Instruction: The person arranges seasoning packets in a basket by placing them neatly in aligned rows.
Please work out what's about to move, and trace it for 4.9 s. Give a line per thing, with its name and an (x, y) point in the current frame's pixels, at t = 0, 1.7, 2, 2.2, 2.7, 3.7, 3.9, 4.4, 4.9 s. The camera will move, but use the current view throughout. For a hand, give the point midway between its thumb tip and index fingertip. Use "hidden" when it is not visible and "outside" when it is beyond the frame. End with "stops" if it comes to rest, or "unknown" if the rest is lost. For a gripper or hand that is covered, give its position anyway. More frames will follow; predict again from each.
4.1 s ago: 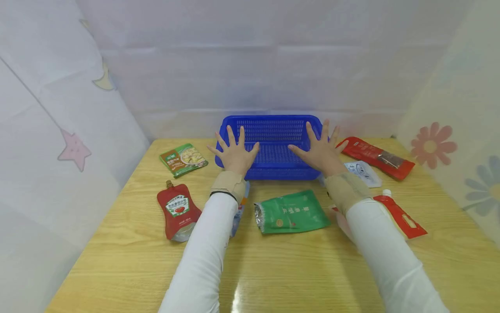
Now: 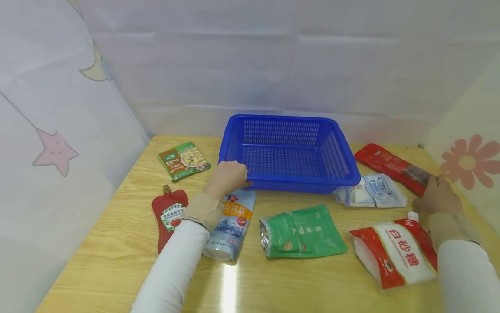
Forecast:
red dried chili packet: hidden hidden hidden hidden (390, 154) (323, 138) (309, 145) (292, 153) (278, 161)

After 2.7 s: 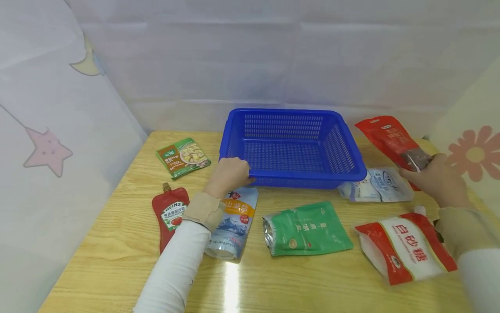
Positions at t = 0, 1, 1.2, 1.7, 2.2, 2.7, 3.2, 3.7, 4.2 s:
red dried chili packet: (397, 148) (329, 133) (314, 140) (296, 148) (282, 157) (285, 155) (280, 150) (282, 148) (286, 154)
left hand: (253, 182) (254, 182) (254, 181) (257, 179) (256, 178) (265, 154) (296, 163) (291, 159) (287, 159)
right hand: (425, 165) (361, 158) (348, 162) (331, 171) (316, 179) (316, 179) (314, 178) (308, 180) (332, 161)

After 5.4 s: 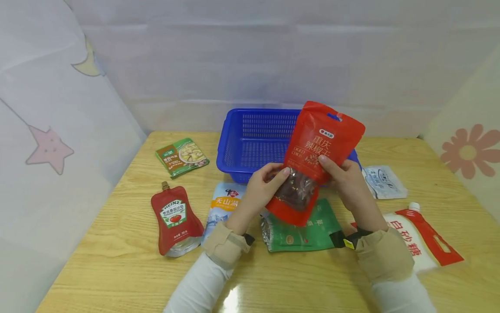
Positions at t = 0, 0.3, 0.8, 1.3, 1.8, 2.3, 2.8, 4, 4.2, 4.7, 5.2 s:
red dried chili packet: (312, 162) (316, 158) (323, 152) (326, 155) (354, 144) (366, 138) (339, 131) (338, 133) (337, 132) (334, 130) (332, 130)
left hand: (294, 169) (288, 165) (282, 163) (283, 162) (273, 147) (267, 170) (263, 176) stops
right hand: (324, 156) (331, 151) (337, 150) (346, 148) (379, 139) (387, 136) (350, 131) (348, 130) (348, 131) (340, 137) (340, 139)

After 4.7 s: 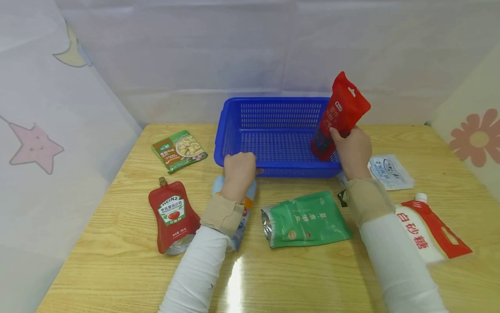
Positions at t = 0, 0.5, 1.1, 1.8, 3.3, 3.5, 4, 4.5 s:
right hand: (344, 126) (344, 128) (342, 130) (341, 131) (356, 121) (357, 121) (367, 139) (398, 158)

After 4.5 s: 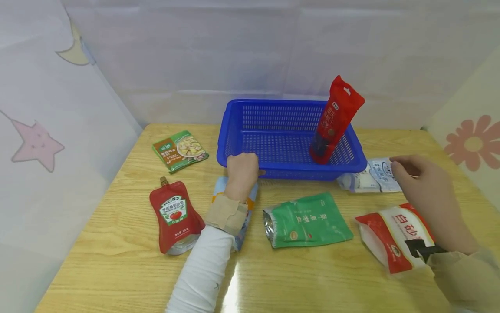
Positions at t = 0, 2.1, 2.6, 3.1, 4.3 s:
red and white spouted sugar pouch: (406, 234) hidden hidden (418, 230) (374, 199)
left hand: (265, 172) (265, 171) (265, 172) (273, 165) (303, 174)

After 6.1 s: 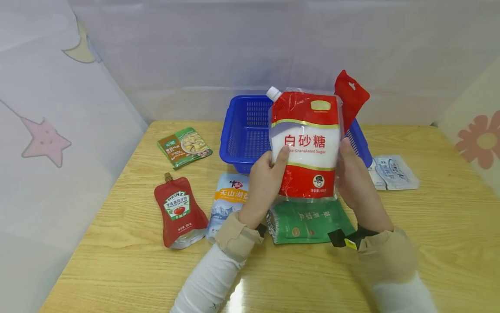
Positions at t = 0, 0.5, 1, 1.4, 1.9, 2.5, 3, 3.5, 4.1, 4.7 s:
red and white spouted sugar pouch: (305, 143) (300, 141) (303, 144) (313, 151) (321, 146) (355, 111) (334, 99) (324, 111) (317, 118) (315, 121)
left hand: (291, 156) (287, 154) (290, 154) (292, 157) (278, 152) (277, 160) (270, 162) stops
right hand: (341, 133) (319, 156) (324, 150) (326, 162) (334, 161) (347, 134) (335, 118) (327, 126) (323, 130) (325, 133)

